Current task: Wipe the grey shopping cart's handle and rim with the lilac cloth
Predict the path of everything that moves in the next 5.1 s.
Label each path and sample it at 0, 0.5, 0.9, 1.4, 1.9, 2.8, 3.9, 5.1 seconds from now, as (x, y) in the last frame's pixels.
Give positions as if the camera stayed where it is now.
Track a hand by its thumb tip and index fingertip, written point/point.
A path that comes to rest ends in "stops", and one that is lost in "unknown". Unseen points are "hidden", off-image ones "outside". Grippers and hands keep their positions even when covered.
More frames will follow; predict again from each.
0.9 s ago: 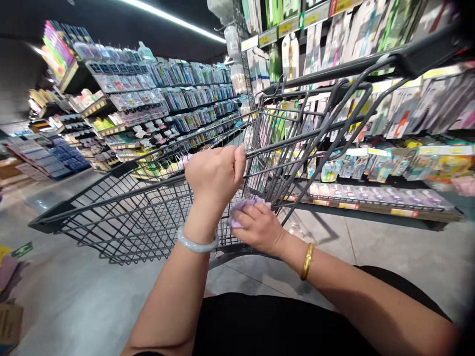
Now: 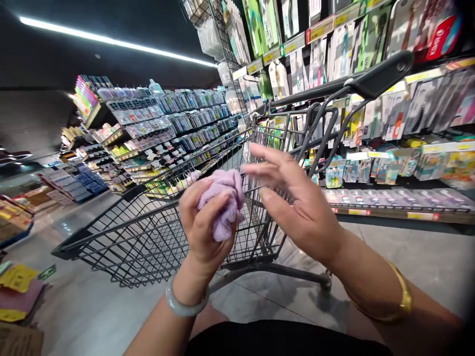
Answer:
lilac cloth: (224, 202) (232, 219) (231, 238) (204, 233) (196, 235) (184, 240) (174, 259) (135, 261)
left hand: (244, 210)/(237, 195) (239, 230)/(247, 222) (233, 241)/(242, 231) (212, 242)/(215, 236) (207, 240)/(208, 233) (194, 248)/(192, 241) (177, 262)/(178, 256) (140, 267)/(130, 261)
right hand: (268, 187)/(254, 149) (246, 201)/(232, 182) (239, 212)/(226, 198) (236, 213)/(224, 200) (236, 212)/(225, 200) (236, 221)/(223, 208) (218, 257)/(213, 253) (213, 258)/(191, 250)

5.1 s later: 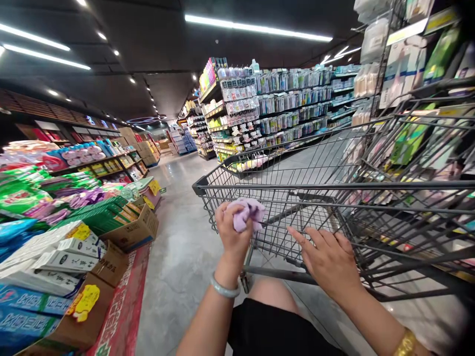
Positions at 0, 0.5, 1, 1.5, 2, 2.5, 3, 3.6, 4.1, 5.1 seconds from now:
lilac cloth: (247, 214) (244, 210) (236, 206) (238, 213) (240, 232) (231, 218) (223, 214) (220, 215) (226, 217) (239, 221)
grey wire shopping cart: (323, 201) (313, 206) (305, 208) (308, 206) (302, 197) (298, 202) (295, 200) (294, 201) (290, 201) (306, 196)
left hand: (248, 220)/(245, 212) (242, 212)/(238, 205) (232, 209)/(226, 198) (237, 217)/(233, 208) (234, 233)/(232, 225) (234, 216)/(228, 214) (223, 217)/(221, 210) (222, 215)/(218, 209) unknown
right hand: (305, 248)/(290, 230) (304, 250)/(291, 232) (304, 248)/(291, 232) (305, 249)/(293, 233) (286, 254)/(281, 230) (247, 198)/(244, 181) (251, 197)/(247, 184) stops

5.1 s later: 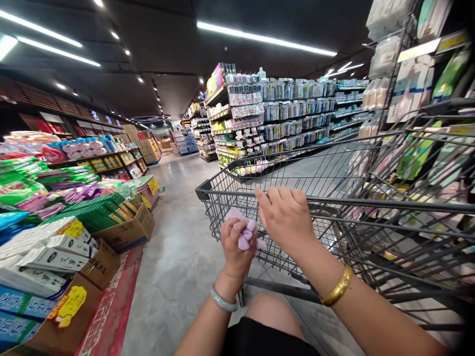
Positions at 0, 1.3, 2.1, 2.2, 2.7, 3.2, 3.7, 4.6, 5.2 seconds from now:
lilac cloth: (243, 228) hidden hidden (342, 226) (467, 223) outside outside outside outside
grey wire shopping cart: (323, 208) (351, 216) (351, 216) (351, 216) (364, 205) outside outside (374, 187) (418, 184)
right hand: (261, 204)/(257, 190) (256, 242)/(250, 214) (298, 262)/(291, 259) (321, 255)/(313, 252) (429, 247)/(427, 242) outside outside outside outside

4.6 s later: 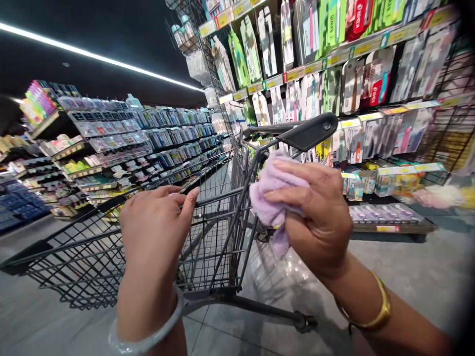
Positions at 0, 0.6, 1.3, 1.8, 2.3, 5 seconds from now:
lilac cloth: (275, 196) (249, 202) (293, 176) (243, 229) (223, 264) (195, 218)
grey wire shopping cart: (182, 222) (171, 226) (204, 219) (187, 236) (192, 226) (179, 205)
left hand: (201, 191)/(193, 206) (227, 186)/(231, 201) (235, 181)/(229, 200) (231, 187)/(227, 196) (214, 190)/(211, 195) (205, 205)/(202, 185)
right hand: (271, 208)/(257, 209) (247, 225)/(238, 225) (281, 195)/(275, 194) (228, 267)/(229, 272) (226, 263)/(224, 267) (197, 226)/(193, 220)

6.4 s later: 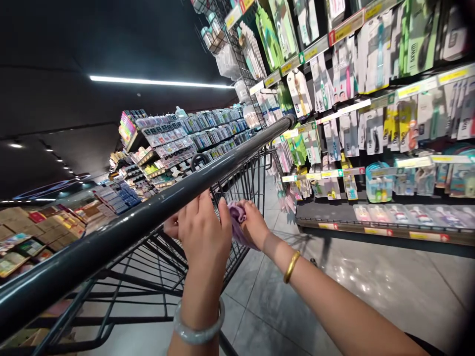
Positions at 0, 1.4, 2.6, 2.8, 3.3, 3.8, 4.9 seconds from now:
lilac cloth: (237, 222) (249, 192) (258, 187) (257, 191) (249, 196) (245, 200) (251, 208)
grey wire shopping cart: (189, 227) (204, 214) (201, 228) (200, 224) (190, 220) (179, 227) (174, 238)
left hand: (222, 201)/(206, 183) (214, 198)/(193, 201) (212, 202)/(189, 207) (209, 203)/(187, 206) (198, 207)/(179, 207) (228, 204)/(220, 186) (227, 196)/(218, 189)
right hand: (237, 218)/(234, 210) (255, 190)/(253, 182) (261, 194)/(257, 184) (258, 200)/(255, 192) (254, 206)/(247, 198) (248, 209)/(240, 201) (258, 213)/(247, 205)

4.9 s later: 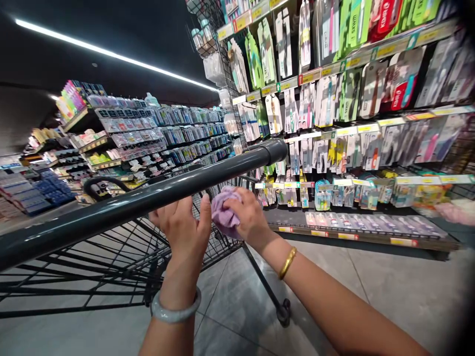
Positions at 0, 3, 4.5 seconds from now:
lilac cloth: (226, 211) (198, 284) (170, 262)
grey wire shopping cart: (145, 237) (171, 234) (129, 260)
left hand: (205, 198)/(196, 191) (216, 200)/(196, 170) (132, 245)/(116, 250)
right hand: (231, 215)/(222, 208) (192, 250)/(187, 240) (176, 272)/(164, 257)

